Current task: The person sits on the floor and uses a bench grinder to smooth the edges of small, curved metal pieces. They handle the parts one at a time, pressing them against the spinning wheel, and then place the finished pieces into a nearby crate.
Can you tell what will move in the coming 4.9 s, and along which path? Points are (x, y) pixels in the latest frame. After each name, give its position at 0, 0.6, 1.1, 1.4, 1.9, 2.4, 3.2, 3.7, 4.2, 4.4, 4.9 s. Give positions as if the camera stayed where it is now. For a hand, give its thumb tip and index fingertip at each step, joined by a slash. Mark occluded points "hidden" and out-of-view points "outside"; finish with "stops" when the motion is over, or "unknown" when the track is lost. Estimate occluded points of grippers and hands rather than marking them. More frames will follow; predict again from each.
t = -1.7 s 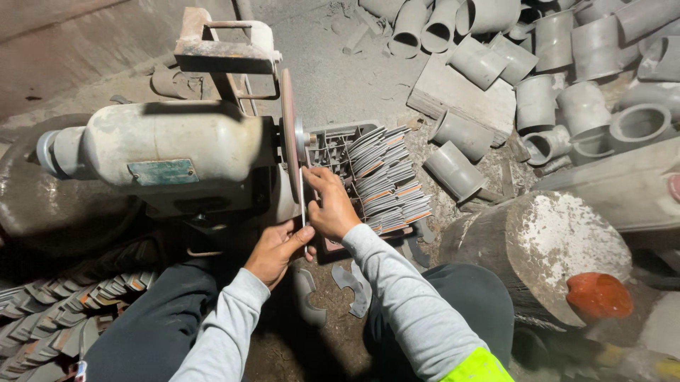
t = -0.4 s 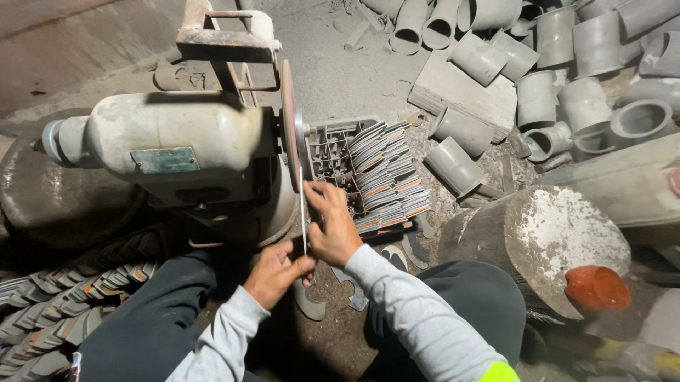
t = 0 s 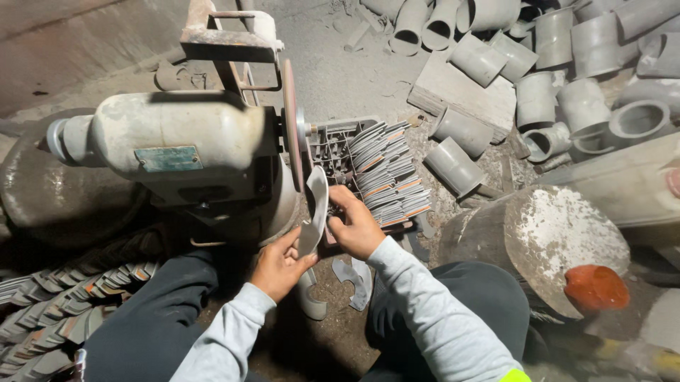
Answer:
light grey curved metal piece: (316, 210) (306, 206) (313, 212) (306, 199) (317, 228) (305, 196) (312, 205) (302, 184) (306, 234) (298, 252) (305, 258)
left hand: (316, 258)/(308, 228) (312, 248)/(315, 247) (310, 263)/(301, 231) (313, 241)/(318, 231) (295, 271)/(290, 235) (313, 237)/(318, 229) (313, 257)/(314, 232) (308, 215)/(311, 215) (330, 277)/(308, 266) (304, 262)/(292, 238) (303, 268)/(296, 269)
right hand: (333, 220)/(316, 195) (320, 217)/(309, 177) (331, 226)/(313, 197) (319, 205)/(306, 168) (341, 239)/(314, 215) (320, 206)/(306, 171) (325, 227)/(308, 191) (316, 193)/(303, 157) (326, 252)/(323, 243) (319, 259)/(325, 257) (313, 258)/(318, 256)

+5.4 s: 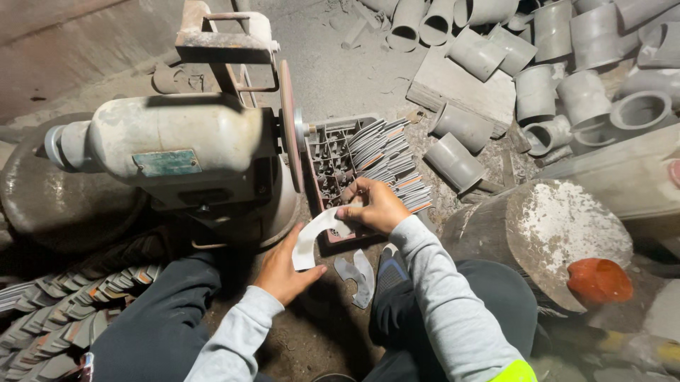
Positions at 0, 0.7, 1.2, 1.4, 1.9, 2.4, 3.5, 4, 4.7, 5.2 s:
light grey curved metal piece: (313, 231) (302, 192) (308, 211) (304, 194) (304, 211) (308, 198) (306, 197) (326, 236) (325, 192) (303, 194)
left hand: (325, 268)/(299, 217) (312, 215)/(313, 226) (327, 261)/(312, 224) (318, 229)/(318, 228) (320, 256)/(318, 246) (323, 244)/(325, 234) (321, 240)/(323, 230) (310, 274)/(300, 223) (324, 245)/(324, 224) (312, 230)/(319, 218)
right hand: (338, 213)/(346, 202) (318, 193)/(302, 165) (335, 215)/(316, 198) (324, 200)/(306, 175) (326, 219)/(306, 193) (324, 205)/(310, 183) (323, 205)/(309, 179) (347, 195)/(332, 208) (327, 208)/(332, 180) (324, 198)/(303, 164)

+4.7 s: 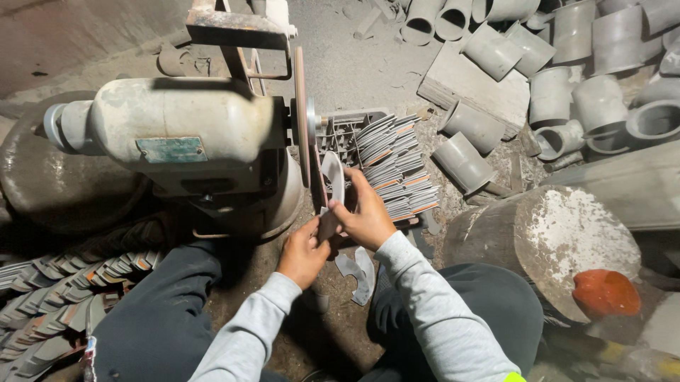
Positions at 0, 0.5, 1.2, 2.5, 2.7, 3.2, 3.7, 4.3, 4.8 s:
light grey curved metal piece: (334, 189) (313, 190) (318, 255) (365, 255) hidden hidden hidden hidden hidden
small stack of curved metal pieces: (359, 275) (359, 275) (359, 275) (359, 275) (364, 238) (351, 279) (408, 290) (324, 264) (312, 245)
left hand: (331, 243)/(331, 221) (320, 227)/(327, 215) (307, 261)/(307, 246) (329, 280)/(321, 254) (330, 279)/(322, 253) (330, 252)/(305, 230) (312, 233)/(319, 228) (297, 229)/(304, 218) (296, 228)/(303, 215)
right hand: (336, 205)/(341, 177) (334, 195)/(314, 159) (351, 264)/(343, 250) (363, 273)/(378, 260) (355, 276)/(374, 260) (348, 271)/(344, 254) (340, 278)/(343, 252) (326, 271)/(316, 241) (317, 263)/(311, 231)

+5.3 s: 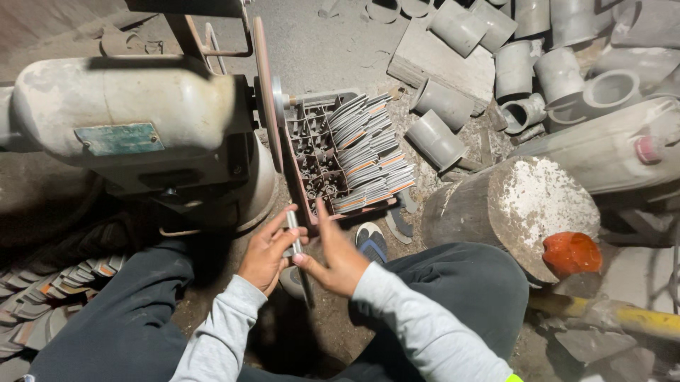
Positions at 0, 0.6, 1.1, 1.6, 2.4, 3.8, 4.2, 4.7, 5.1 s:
small stack of curved metal pieces: (294, 233) (337, 182) (358, 186) hidden hidden hidden hidden hidden hidden
pale curved metal piece: (291, 283) (291, 283) (291, 283) (291, 283) (289, 259) (285, 174) (301, 213) (285, 170) (306, 210)
left hand: (296, 230)/(294, 203) (298, 247)/(267, 210) (302, 260)/(292, 225) (287, 252)/(294, 232) (264, 249)/(253, 223) (301, 212)/(297, 191) (296, 262)/(296, 234) (298, 209)/(295, 186) (311, 270)/(301, 235)
right hand: (298, 261)/(318, 198) (376, 181)/(362, 176) (373, 178)/(373, 178) (345, 196)/(354, 169) (290, 279)/(292, 267) (303, 180)/(286, 143) (321, 221)/(298, 202) (299, 170)/(285, 135) (319, 236)/(305, 213)

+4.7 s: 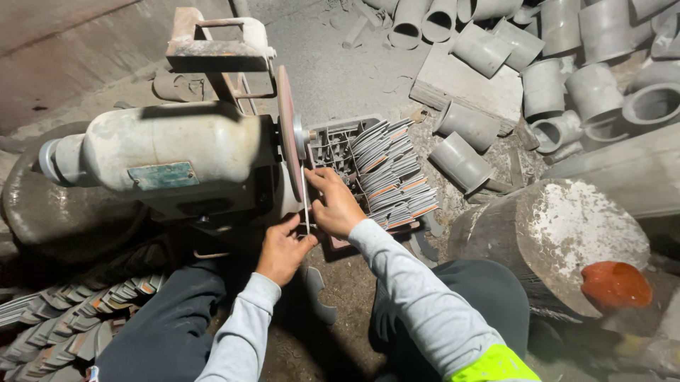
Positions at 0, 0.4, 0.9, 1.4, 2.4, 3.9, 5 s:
pale curved metal piece: (305, 202) (324, 240) (320, 269) (324, 269) (303, 237) (355, 283) (355, 283)
dark grey curved metal piece: (317, 296) (317, 296) (317, 296) (317, 296) (317, 296) (308, 274) (338, 210)
left hand: (317, 237)/(315, 215) (329, 295)/(320, 262) (303, 285)/(296, 257) (306, 298)/(302, 255) (311, 268)/(316, 256) (305, 288)/(294, 255) (326, 256)/(329, 243)
right hand: (318, 201)/(305, 169) (336, 263)/(324, 240) (335, 273)/(335, 272) (326, 254)/(319, 256) (328, 228)/(305, 204) (322, 306)/(322, 294) (326, 205)/(325, 179)

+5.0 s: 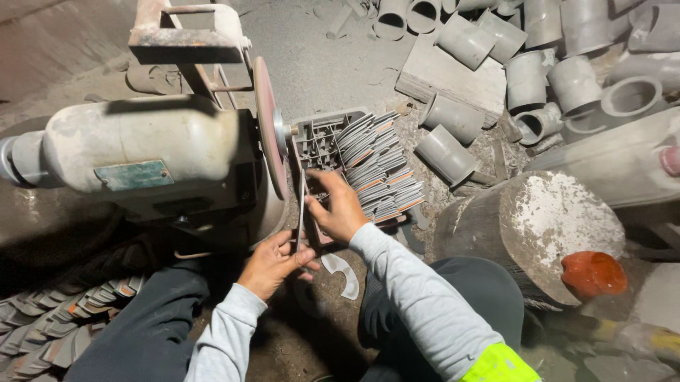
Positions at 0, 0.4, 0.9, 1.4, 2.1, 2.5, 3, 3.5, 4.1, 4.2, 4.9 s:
dark grey curved metal piece: (301, 212) (291, 199) (309, 222) (285, 193) (300, 209) (286, 190) (310, 238) (307, 222) (286, 199) (288, 208) (291, 207)
left hand: (309, 252)/(313, 238) (305, 229)/(307, 223) (309, 268)/(295, 237) (292, 220)/(301, 223) (309, 255)/(303, 231) (292, 217)/(300, 213) (333, 285)/(322, 274) (326, 269)/(300, 221) (295, 225)/(305, 219) (298, 239)/(307, 232) (306, 233)/(311, 222)
right hand: (307, 200)/(307, 172) (306, 192)/(290, 164) (323, 226)/(307, 205) (301, 191)/(286, 159) (321, 219)/(301, 187) (301, 194)/(285, 157) (331, 261)/(320, 237) (323, 200)/(319, 184) (300, 196)/(283, 163) (304, 207)/(286, 174) (309, 202)/(292, 172)

